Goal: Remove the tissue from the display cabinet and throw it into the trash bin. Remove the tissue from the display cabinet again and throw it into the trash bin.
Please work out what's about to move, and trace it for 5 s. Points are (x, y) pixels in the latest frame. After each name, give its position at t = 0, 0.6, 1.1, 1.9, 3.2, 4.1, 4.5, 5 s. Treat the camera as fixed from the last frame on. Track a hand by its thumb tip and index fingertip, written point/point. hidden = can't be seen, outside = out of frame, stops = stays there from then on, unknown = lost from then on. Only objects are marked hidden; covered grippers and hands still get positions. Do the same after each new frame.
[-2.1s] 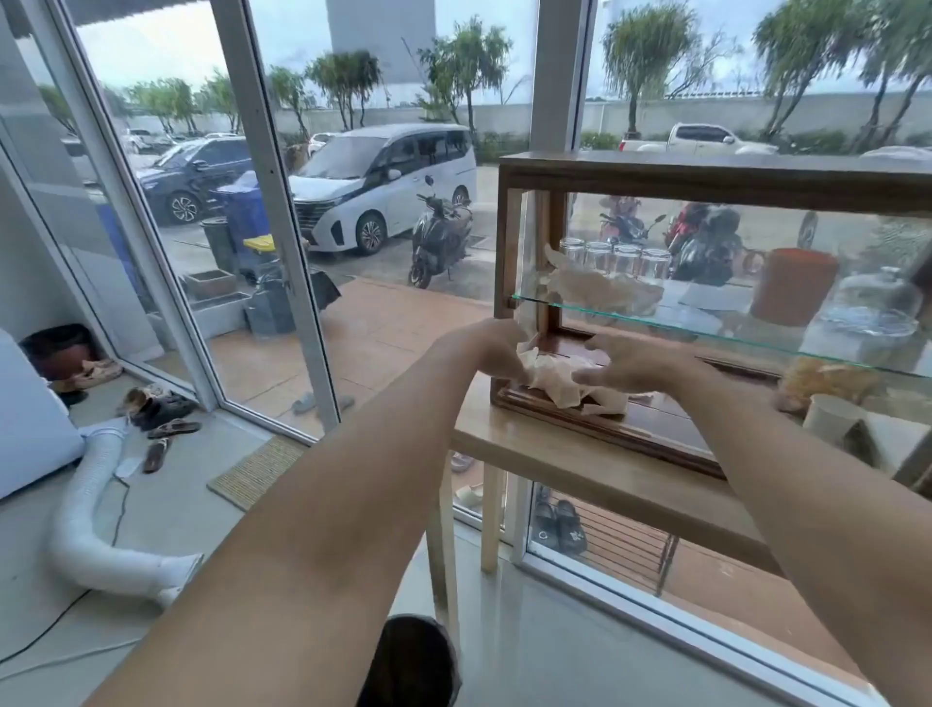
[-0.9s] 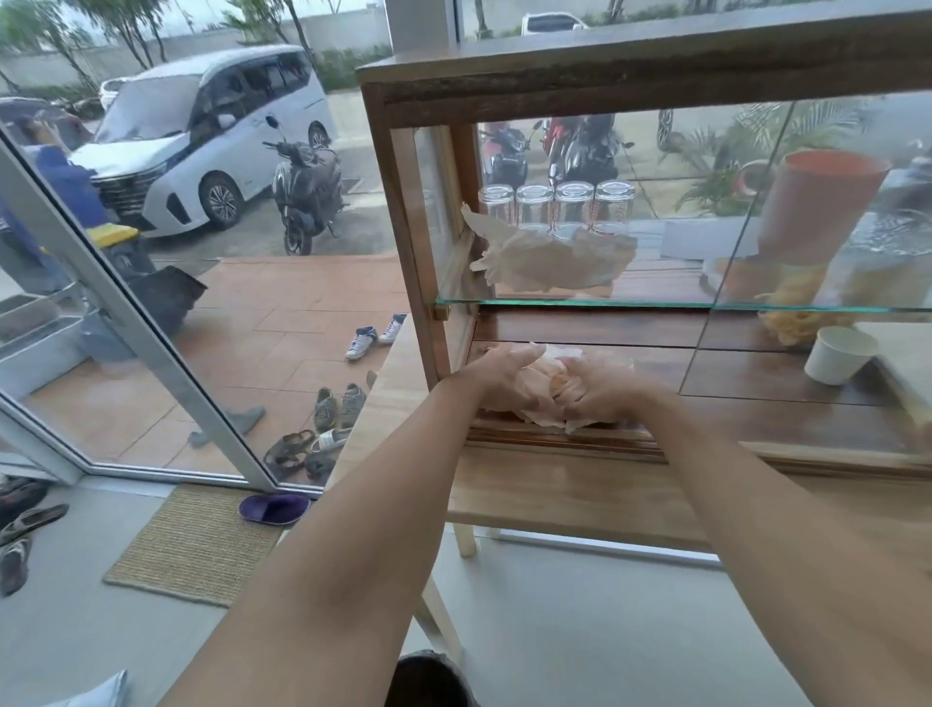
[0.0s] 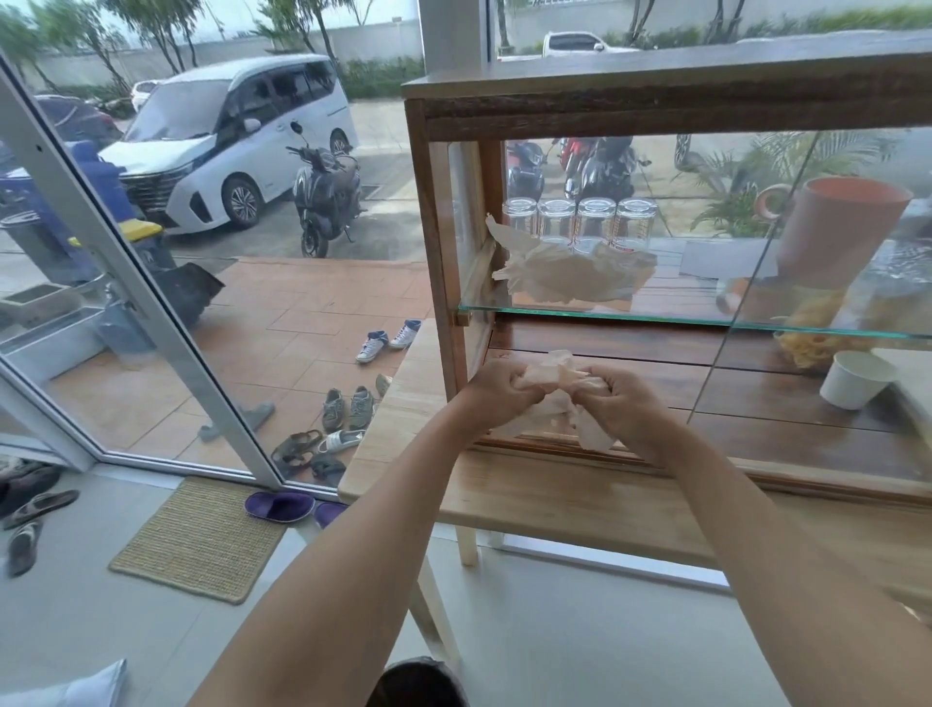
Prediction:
crumpled white tissue: (558, 394) (400, 513) (322, 649) outside outside stops
left hand: (552, 386)/(542, 400) (361, 479)/(382, 492) (268, 628)/(288, 631) outside outside (286, 452)/(281, 419) (490, 354)/(484, 316) (570, 282)/(558, 226)
right hand: (562, 389)/(557, 386) (383, 475)/(377, 483) (287, 604)/(291, 629) (371, 691)/outside (352, 699)/(361, 678) (310, 451)/(310, 409) (531, 339)/(530, 296) (574, 277)/(582, 233)

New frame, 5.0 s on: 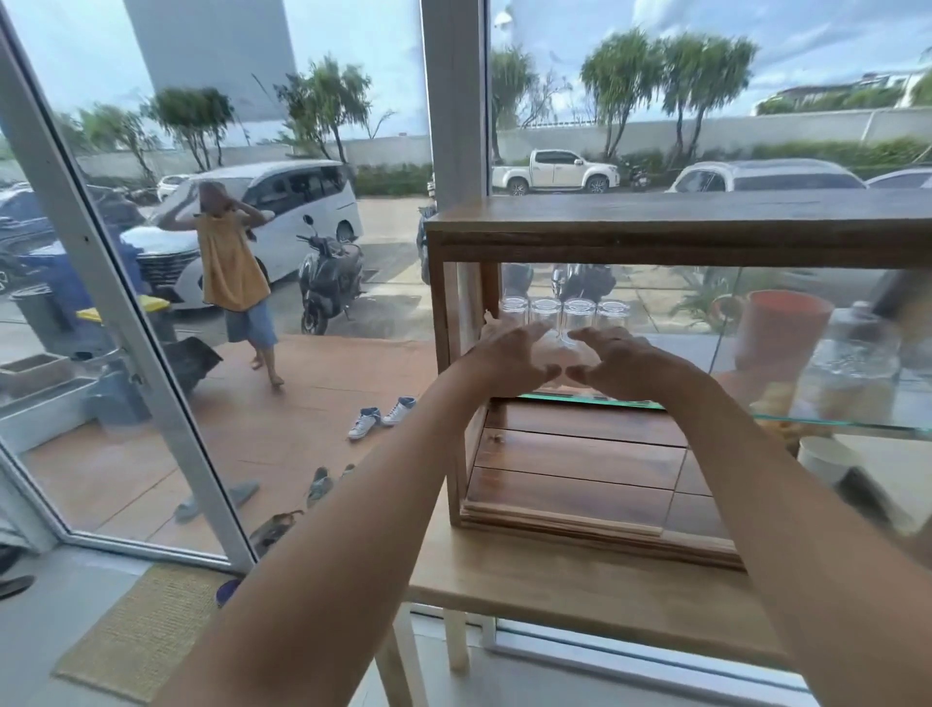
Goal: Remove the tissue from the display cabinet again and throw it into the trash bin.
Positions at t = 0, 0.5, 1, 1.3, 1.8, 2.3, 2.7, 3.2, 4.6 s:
crumpled beige tissue: (561, 354) (564, 366) (560, 380) (496, 416) (307, 546) outside outside outside outside
left hand: (559, 371)/(547, 323) (542, 378)/(551, 349) (534, 379)/(540, 372) (481, 422)/(488, 416) (307, 552)/(309, 560) outside outside outside (217, 663)/(210, 641)
right hand: (562, 366)/(567, 329) (583, 381)/(564, 357) (576, 381)/(568, 380) (510, 421)/(505, 421) (340, 545)/(337, 545) outside outside outside (265, 643)/(269, 604)

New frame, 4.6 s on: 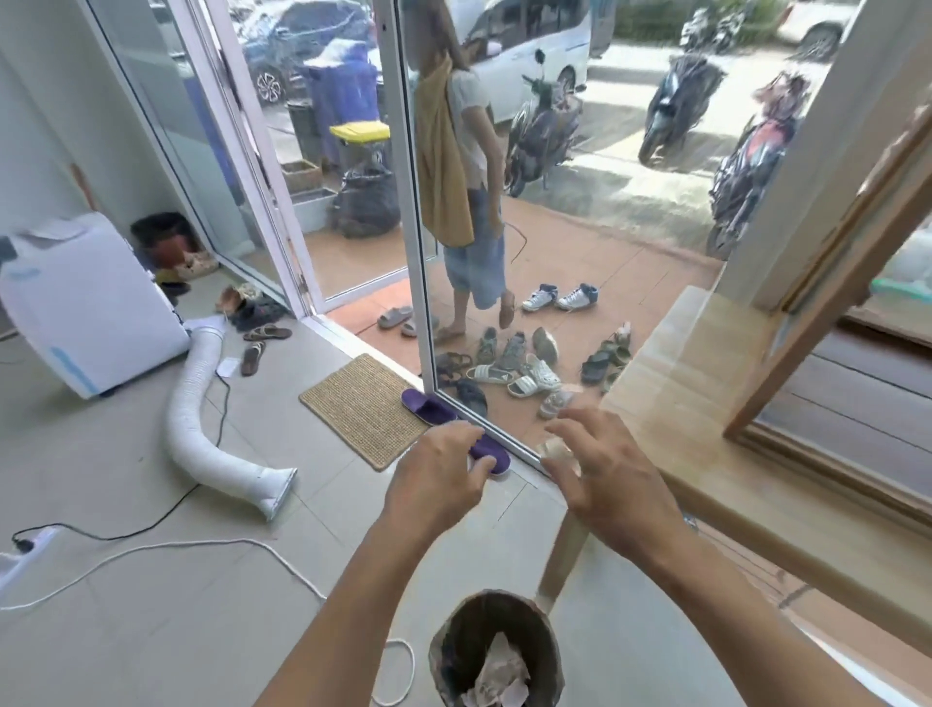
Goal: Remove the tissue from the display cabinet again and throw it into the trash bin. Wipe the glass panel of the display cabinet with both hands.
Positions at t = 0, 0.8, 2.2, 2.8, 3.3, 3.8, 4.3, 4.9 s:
left hand: (491, 455)/(480, 434) outside outside outside outside outside outside outside
right hand: (543, 460)/(544, 427) outside outside outside outside outside outside outside

